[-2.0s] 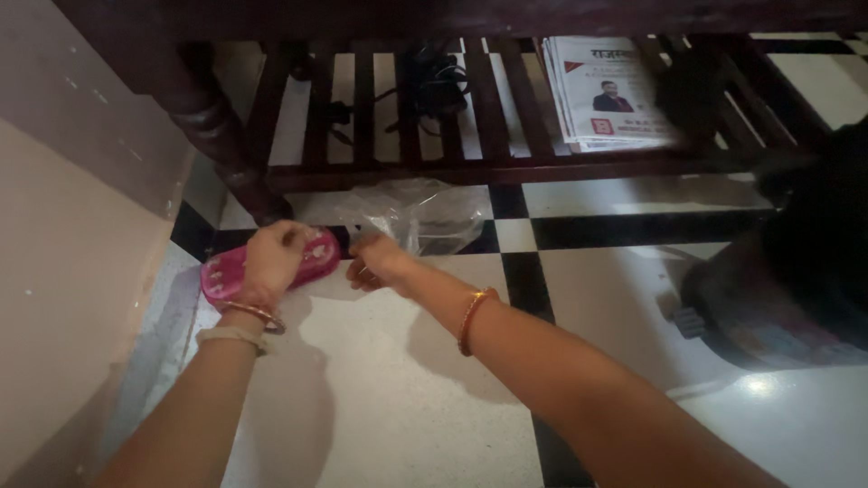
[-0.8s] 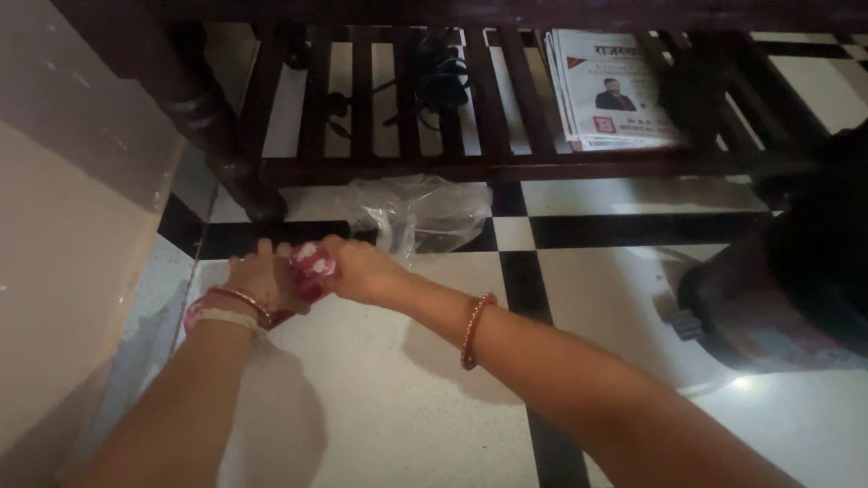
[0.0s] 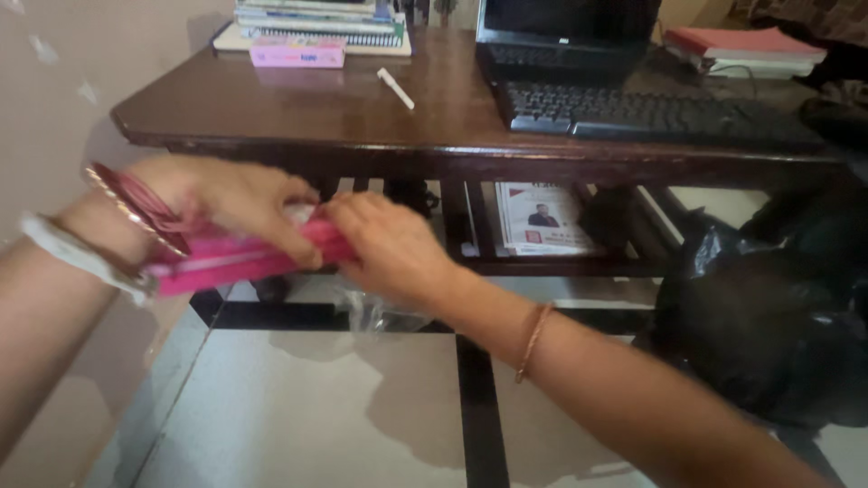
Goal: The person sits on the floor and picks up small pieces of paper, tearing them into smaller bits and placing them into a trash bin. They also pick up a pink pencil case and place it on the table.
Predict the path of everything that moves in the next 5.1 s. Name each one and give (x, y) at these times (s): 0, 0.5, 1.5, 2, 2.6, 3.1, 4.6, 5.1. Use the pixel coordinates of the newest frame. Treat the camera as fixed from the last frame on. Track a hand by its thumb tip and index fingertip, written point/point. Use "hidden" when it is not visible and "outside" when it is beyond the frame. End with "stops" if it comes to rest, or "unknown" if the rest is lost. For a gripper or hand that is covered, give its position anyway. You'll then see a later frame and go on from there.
pink pencil case: (251, 255) (295, 82) (303, 96) (301, 85) (332, 82) stops
black trash bag: (759, 319) (759, 319) (759, 319) (759, 319) (759, 319) (759, 319) (738, 341) (753, 344)
left hand: (317, 267)/(317, 215) (292, 105)/(307, 53) (315, 117)/(304, 69) (330, 112)/(296, 59) (402, 124)/(405, 110) (633, 188)/(624, 180) outside outside
right hand: (341, 260)/(327, 206) (373, 116)/(361, 54) (354, 113)/(343, 77) (348, 105)/(354, 71) (413, 128)/(418, 94) (648, 191)/(653, 179) outside outside

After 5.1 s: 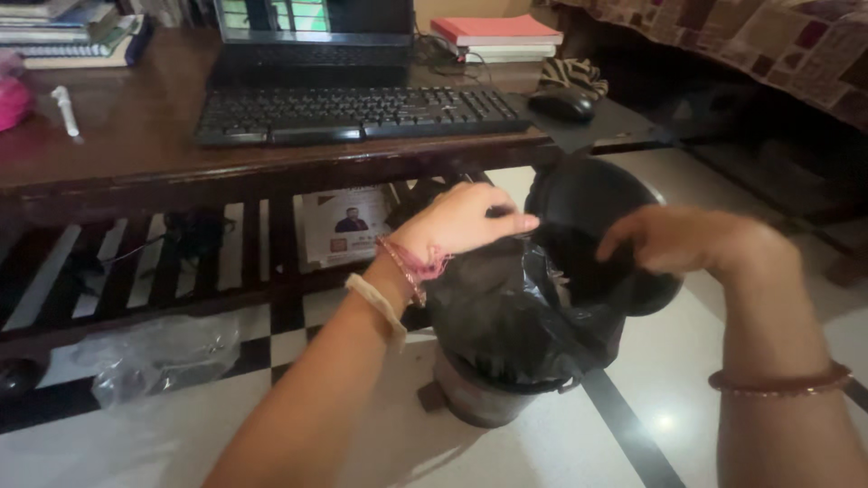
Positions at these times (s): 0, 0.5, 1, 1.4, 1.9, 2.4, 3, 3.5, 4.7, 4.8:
black trash bag: (522, 301) (523, 298) (507, 308) (502, 308) (494, 313) (482, 293) (489, 298) (491, 319) (481, 357) (484, 363)
left hand: (533, 226)/(514, 221) (524, 286)/(507, 255) (544, 267)/(544, 247) (539, 263)/(537, 252) (558, 272)/(553, 260) (479, 219)/(422, 211) (472, 224)/(462, 221) (490, 247)/(490, 238) (479, 253)/(489, 249) (488, 259)/(496, 255)
right hand: (656, 265)/(598, 257) (592, 286)/(597, 293) (558, 246)/(542, 236) (557, 248)/(547, 235) (509, 278)/(522, 255) (524, 267)/(518, 281) (523, 273)/(519, 274) (523, 259)/(516, 253) (468, 328)/(458, 320) (469, 332)/(461, 326)

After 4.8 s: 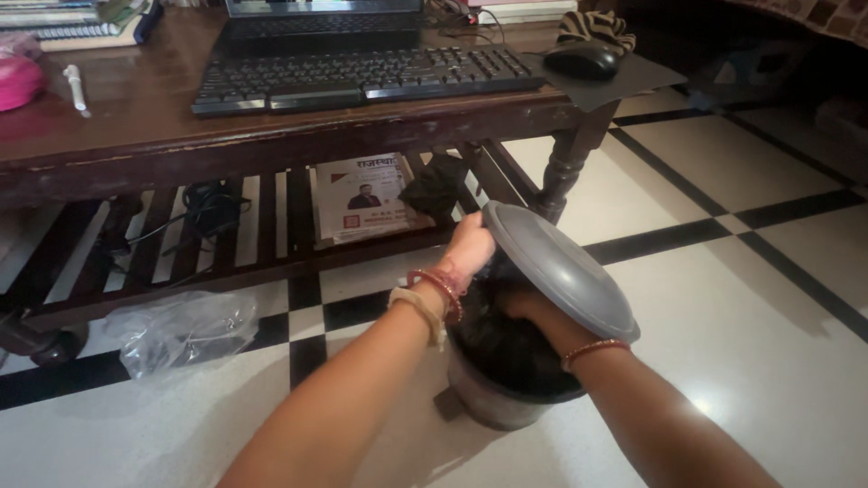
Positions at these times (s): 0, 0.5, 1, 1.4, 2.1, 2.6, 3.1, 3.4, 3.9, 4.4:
pedal trash bin with grey lid: (513, 366) (513, 366) (513, 366) (533, 356) (598, 289) stops
black trash bag: (505, 336) (528, 310) (528, 307) (519, 298) (584, 280) (604, 269) stops
left hand: (506, 226)/(515, 222) (511, 220)/(511, 216) (512, 217)/(489, 212) (462, 265)/(458, 287) (527, 256)/(527, 265) (425, 279)/(414, 275) (363, 330)/(356, 303) (351, 346)/(339, 322) (339, 347)/(329, 323) (326, 356)/(321, 333)
right hand: (489, 305)/(480, 298) (548, 253)/(530, 241) (571, 265)/(567, 248) (531, 279)/(539, 235) (553, 255)/(558, 226) (475, 327)/(475, 296) (447, 378)/(472, 349) (429, 361)/(453, 329) (366, 376)/(373, 336) (347, 387)/(357, 344)

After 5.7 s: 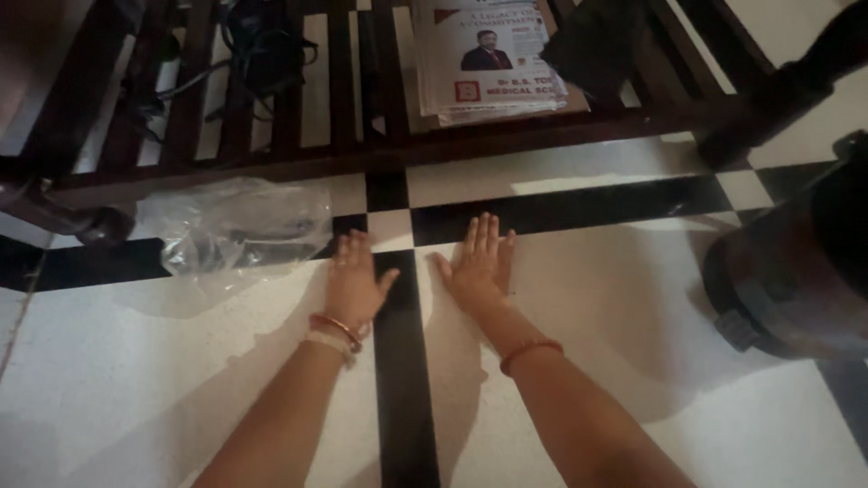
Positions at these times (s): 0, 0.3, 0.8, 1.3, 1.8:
left hand: (396, 268)/(362, 231) (423, 273)/(377, 233) (500, 297)/(496, 245) (430, 278)/(431, 233) (471, 291)/(471, 255)
right hand: (434, 253)/(473, 215) (482, 290)/(521, 248) (480, 313)/(497, 262) (439, 379)/(441, 310) (492, 307)/(507, 269)

